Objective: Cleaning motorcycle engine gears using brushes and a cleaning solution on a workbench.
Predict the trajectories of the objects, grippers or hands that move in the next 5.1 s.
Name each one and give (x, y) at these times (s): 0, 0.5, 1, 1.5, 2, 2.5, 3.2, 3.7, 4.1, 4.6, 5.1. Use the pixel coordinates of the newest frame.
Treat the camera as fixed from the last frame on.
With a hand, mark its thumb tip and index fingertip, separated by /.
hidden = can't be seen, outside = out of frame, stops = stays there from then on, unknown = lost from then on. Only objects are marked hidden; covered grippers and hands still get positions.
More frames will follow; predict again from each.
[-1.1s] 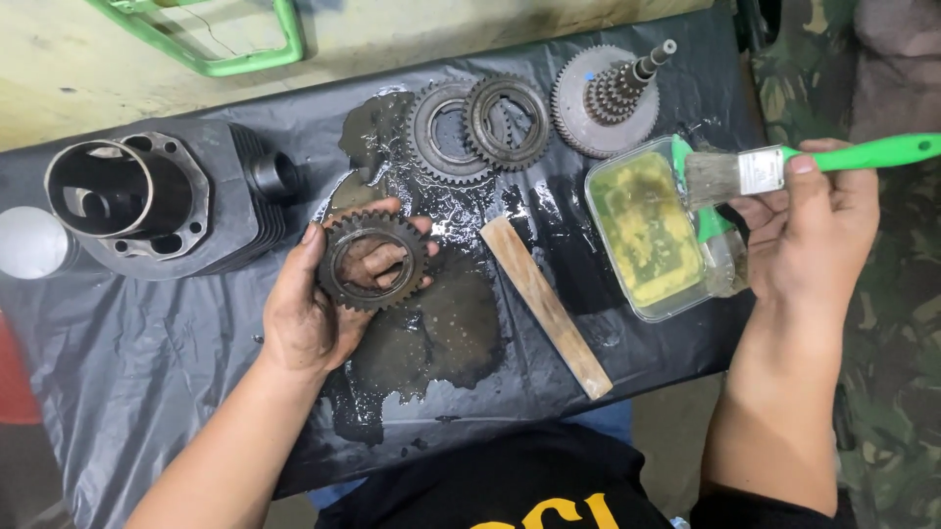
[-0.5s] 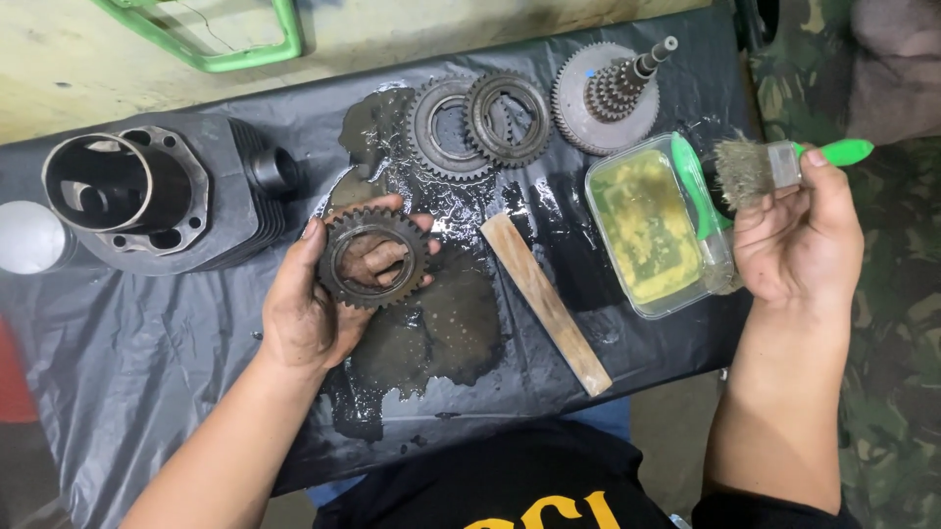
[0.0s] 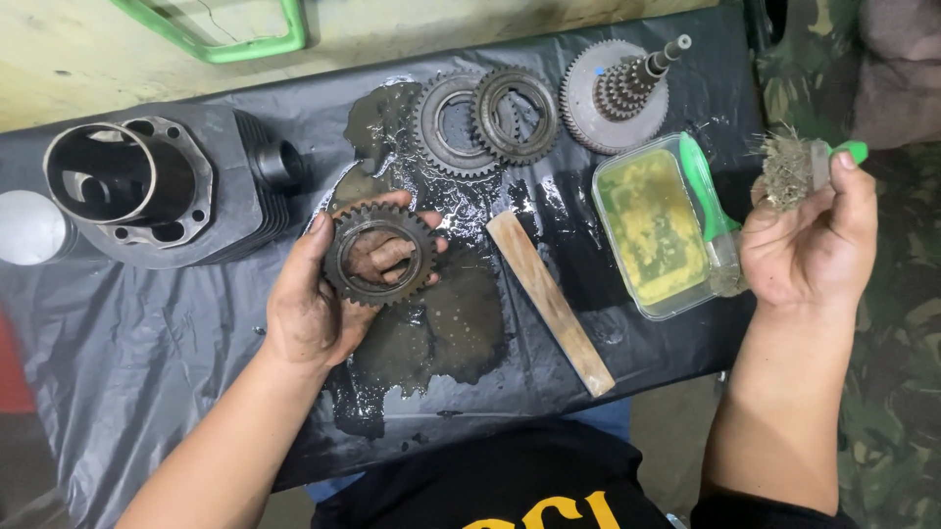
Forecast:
dark metal ring gear: (381, 253) (379, 253) (383, 256) (385, 258) (399, 272) (381, 258) (396, 260) (404, 264) (385, 260) (405, 274) (375, 259)
green-handled paintbrush with dark bristles: (813, 163) (844, 178) (785, 187) (784, 161) (542, 240) (492, 318) (469, 308) (525, 259) (471, 335) (511, 298) (544, 312)
left hand: (323, 219)/(405, 201) (322, 218)/(404, 198) (327, 219)/(407, 202) (333, 219)/(414, 206) (362, 230)/(431, 221) (325, 221)/(409, 200) (331, 225)/(420, 203) (359, 228)/(427, 208) (318, 222)/(413, 196) (362, 233)/(433, 219) (318, 225)/(399, 193)
right hand: (840, 160)/(829, 151) (861, 177)/(868, 178) (770, 181)/(797, 180) (796, 164)/(787, 155) (501, 248)/(536, 223) (451, 322)/(473, 300) (428, 313)/(447, 293) (482, 256)/(509, 241) (435, 341)/(447, 321) (473, 297)/(489, 278) (510, 310)/(524, 299)

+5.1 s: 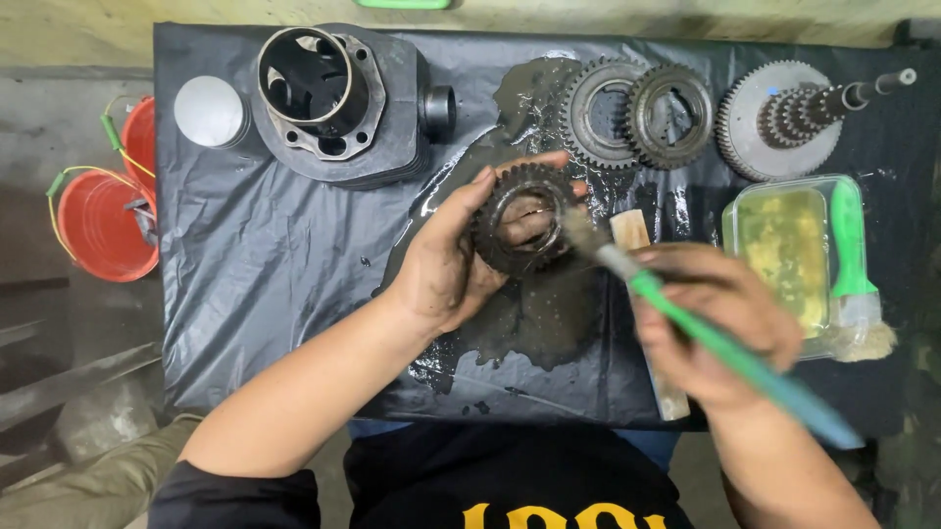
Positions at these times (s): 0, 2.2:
dark metal ring gear: (525, 219) (557, 272)
green-handled paintbrush with dark bristles: (679, 314) (877, 250)
left hand: (488, 171)/(564, 161) (589, 332)/(611, 293)
right hand: (640, 304)/(661, 296) (895, 258)/(899, 234)

